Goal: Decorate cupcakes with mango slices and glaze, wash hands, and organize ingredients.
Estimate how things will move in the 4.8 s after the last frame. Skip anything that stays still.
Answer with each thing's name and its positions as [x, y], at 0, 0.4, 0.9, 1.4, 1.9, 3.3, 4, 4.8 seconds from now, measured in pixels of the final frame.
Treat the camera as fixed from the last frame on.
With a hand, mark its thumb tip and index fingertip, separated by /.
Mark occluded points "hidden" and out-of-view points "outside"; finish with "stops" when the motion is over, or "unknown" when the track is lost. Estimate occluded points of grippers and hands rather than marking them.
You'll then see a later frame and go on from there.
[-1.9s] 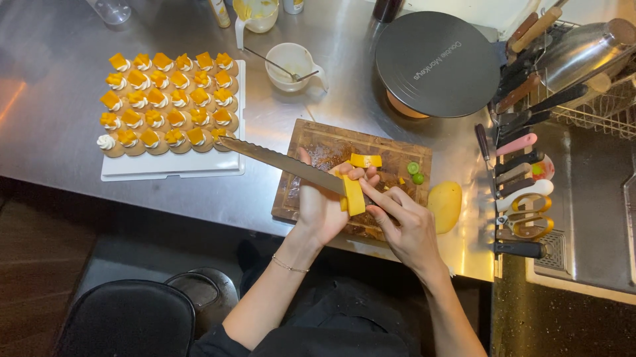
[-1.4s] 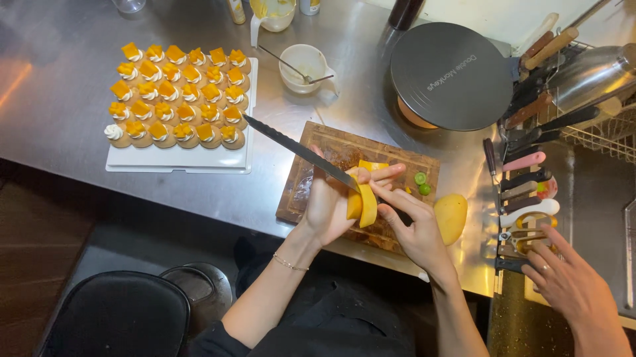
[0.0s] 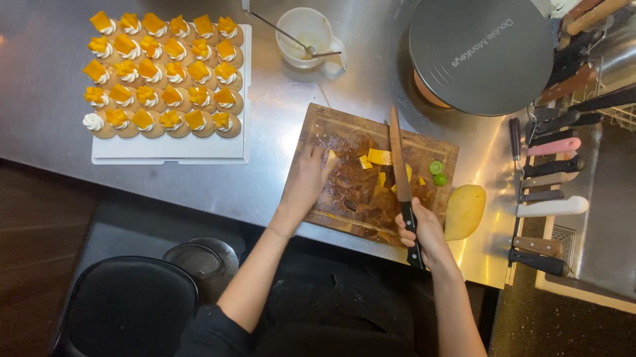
long serrated knife with black handle: [403, 188] [368, 178] [349, 194] [348, 194] [347, 198] hidden [362, 166] [362, 166]
square piece of mango flesh: [331, 155] [330, 166] [333, 164] [334, 163] [330, 167] [224, 141] [201, 121] [226, 139]
thin wooden glaze brush: [326, 55] [326, 55] [326, 55] [326, 55] [326, 55] [304, 42] [197, 56] [328, 49]
left hand: [338, 165]/[318, 154] [331, 181]/[329, 166] [330, 173]/[329, 160] [330, 171]/[329, 161] [331, 173]/[329, 161] [216, 148]/[215, 130] [187, 128]/[187, 103] [221, 151]/[220, 126]
right hand: [415, 199]/[402, 212] [385, 221]/[386, 207] [366, 232]/[374, 213] [365, 233]/[375, 212] [358, 232]/[376, 209] [328, 35]/[326, 45] [236, 65]/[236, 78] [346, 43]/[335, 47]

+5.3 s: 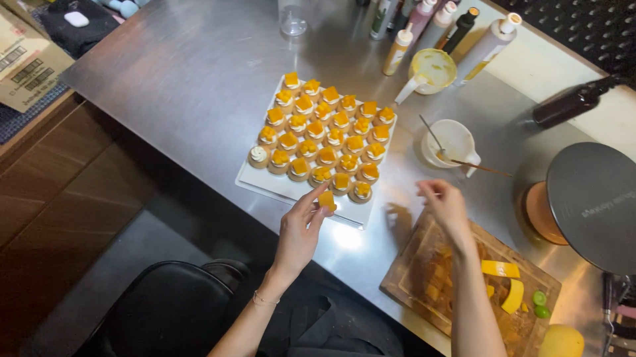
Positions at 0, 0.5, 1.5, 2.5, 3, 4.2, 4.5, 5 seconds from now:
square piece of mango flesh: [326, 201] [261, 149] [257, 151] [271, 159] [271, 159] [271, 159] [271, 159] hidden
left hand: [327, 209]/[326, 183] [243, 156]/[246, 137] [216, 144]/[218, 136] [436, 350]/[421, 355] outside [445, 356]/[423, 352] outside outside
right hand: [420, 185]/[418, 185] [256, 155]/[259, 144] [261, 152]/[254, 142] outside outside outside outside outside

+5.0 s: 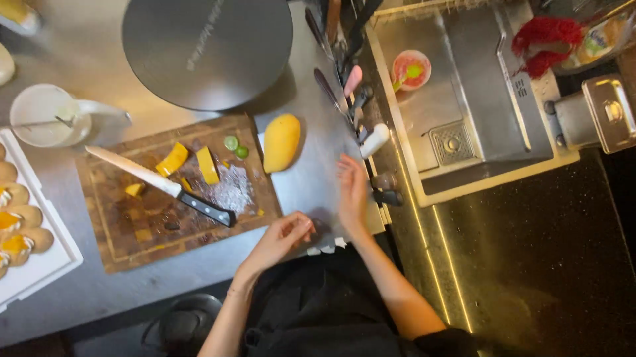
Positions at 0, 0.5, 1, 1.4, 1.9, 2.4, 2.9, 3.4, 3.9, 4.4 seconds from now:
left hand: [304, 224]/[313, 238] [441, 81]/[444, 88] outside/[457, 9] [401, 12]/[417, 25] [373, 104]/[382, 101] [380, 99]/[379, 100] [395, 103]/[394, 102] [399, 75]/[400, 77] [392, 39]/[390, 50] [327, 92]/[328, 91]
right hand: [347, 174]/[346, 160] [502, 137]/[479, 124] [488, 109]/[469, 99] [412, 110]/[408, 102] [383, 98]/[378, 105] [380, 103]/[376, 104] [393, 115]/[393, 112] [413, 117]/[412, 124] [457, 106]/[443, 97] outside

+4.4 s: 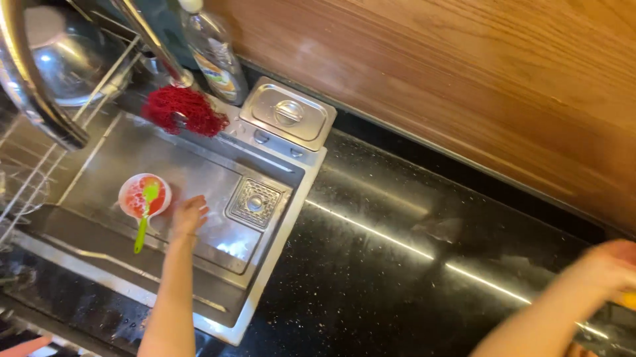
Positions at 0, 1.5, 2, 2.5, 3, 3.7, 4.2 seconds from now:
white paper towel: hidden [191, 256] outside outside outside outside outside
left hand: [200, 198]/[204, 194] [133, 275]/[172, 242] outside outside outside outside outside
right hand: [623, 243]/[604, 226] [208, 245]/[190, 225] outside outside outside outside outside

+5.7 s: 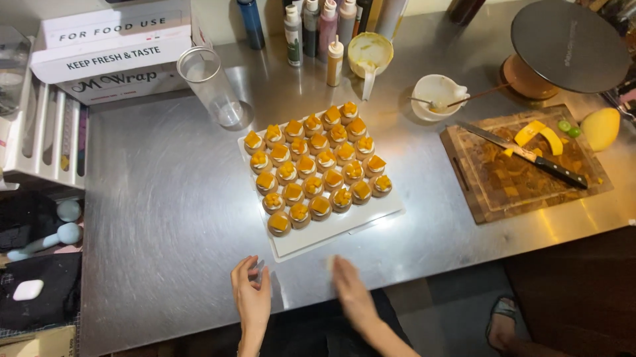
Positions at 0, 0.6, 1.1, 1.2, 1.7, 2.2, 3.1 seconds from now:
white paper towel: [332, 264] [414, 202] hidden hidden hidden hidden outside
left hand: [271, 270]/[257, 256] [298, 239]/[295, 226] outside outside unknown
right hand: [340, 283]/[339, 262] [426, 207]/[423, 208] unknown

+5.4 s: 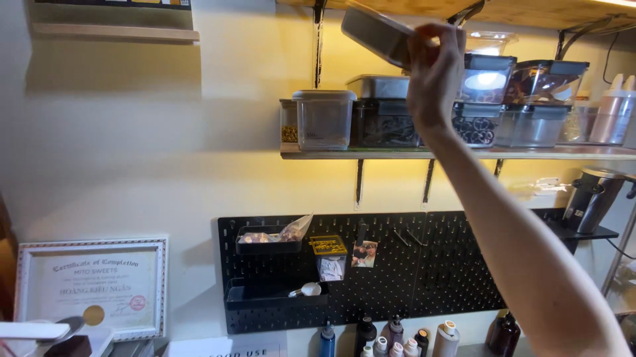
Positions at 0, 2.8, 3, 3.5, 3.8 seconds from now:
lidded steel container with red and pink contents: [386, 35] [421, 50] [457, 190] outside outside
right hand: [413, 42]/[417, 37] [440, 49]/[448, 38] [477, 217]/[495, 207] outside outside

